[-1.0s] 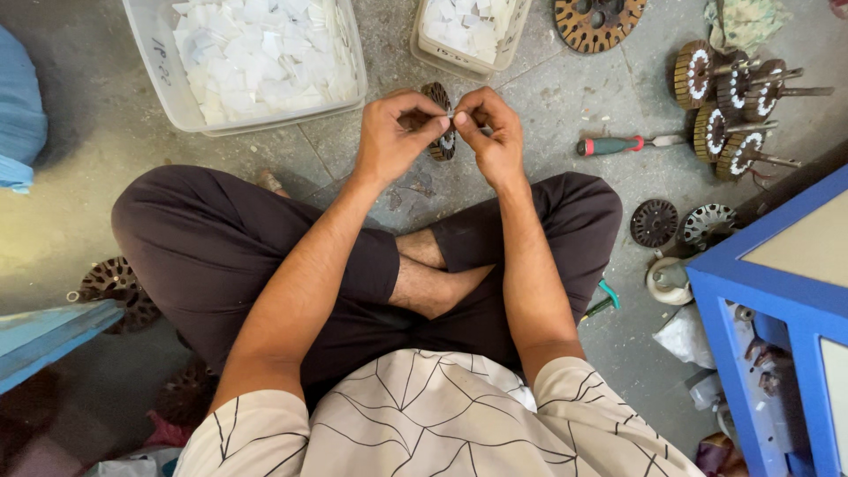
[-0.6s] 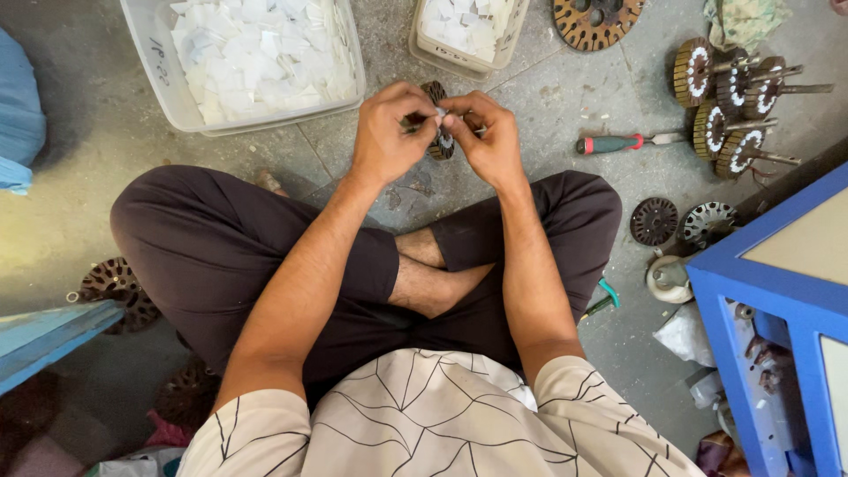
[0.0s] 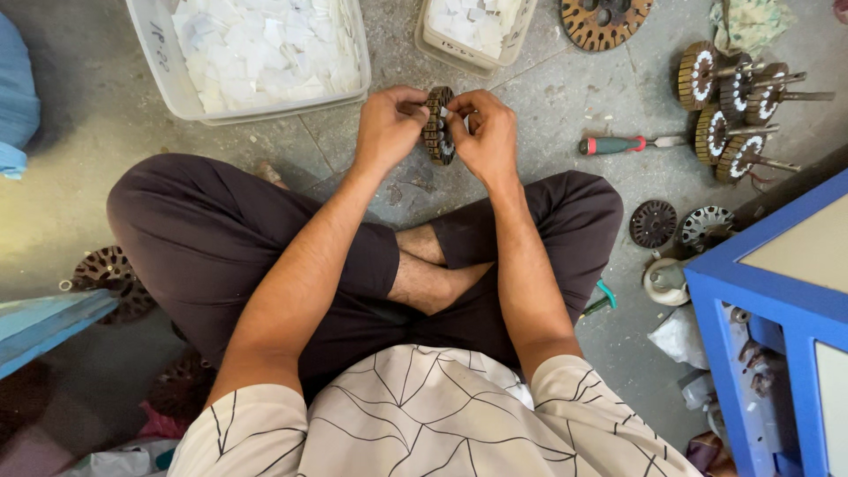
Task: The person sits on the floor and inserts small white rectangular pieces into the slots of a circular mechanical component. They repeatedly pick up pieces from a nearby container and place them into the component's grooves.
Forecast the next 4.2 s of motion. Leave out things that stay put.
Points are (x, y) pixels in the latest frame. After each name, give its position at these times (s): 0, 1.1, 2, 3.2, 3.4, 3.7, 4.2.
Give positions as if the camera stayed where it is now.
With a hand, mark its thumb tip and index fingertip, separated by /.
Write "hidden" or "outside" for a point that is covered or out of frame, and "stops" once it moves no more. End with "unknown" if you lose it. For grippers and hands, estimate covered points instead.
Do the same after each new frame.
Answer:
slotted metal stator core: (440, 126) (441, 129) (438, 146) (438, 146) (438, 146) (438, 146) (435, 128)
small white insulation piece: hidden hidden (465, 122) (456, 117) (447, 115) (464, 104) (439, 120)
left hand: (426, 112)/(427, 98) (424, 116)/(427, 103) (460, 123)/(459, 112) (448, 114)/(444, 113) (440, 117)/(435, 117) (449, 112)/(438, 101) (426, 99)/(422, 107)
right hand: (453, 117)/(455, 109) (451, 127)/(455, 108) (497, 77)/(456, 88) (460, 110)/(467, 109) (453, 116)/(456, 106) (466, 111)/(467, 100) (447, 126)/(448, 116)

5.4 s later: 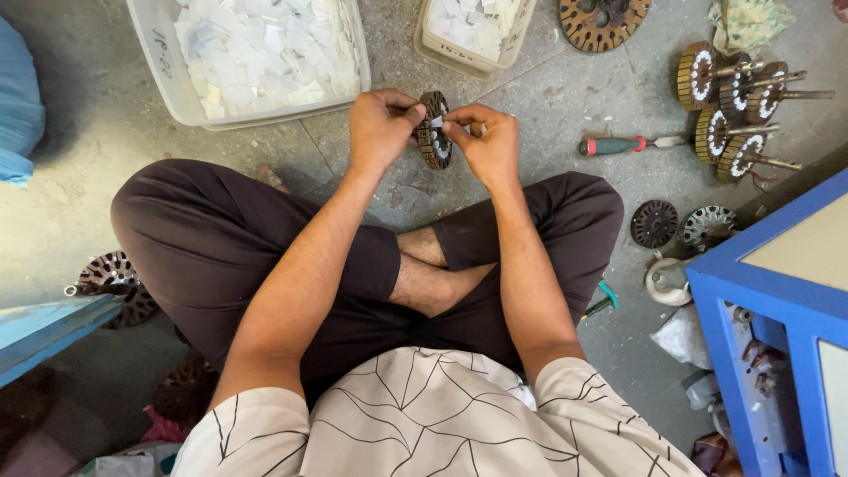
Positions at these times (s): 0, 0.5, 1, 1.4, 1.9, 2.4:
left hand: (419, 106)/(418, 106) (415, 124)/(417, 104) (459, 137)/(458, 123) (439, 101)/(437, 89) (444, 109)/(443, 107) (437, 122)/(437, 112)
right hand: (446, 126)/(449, 117) (439, 117)/(439, 110) (498, 89)/(456, 71) (448, 115)/(453, 107) (459, 108)/(464, 104) (450, 117)/(451, 108)

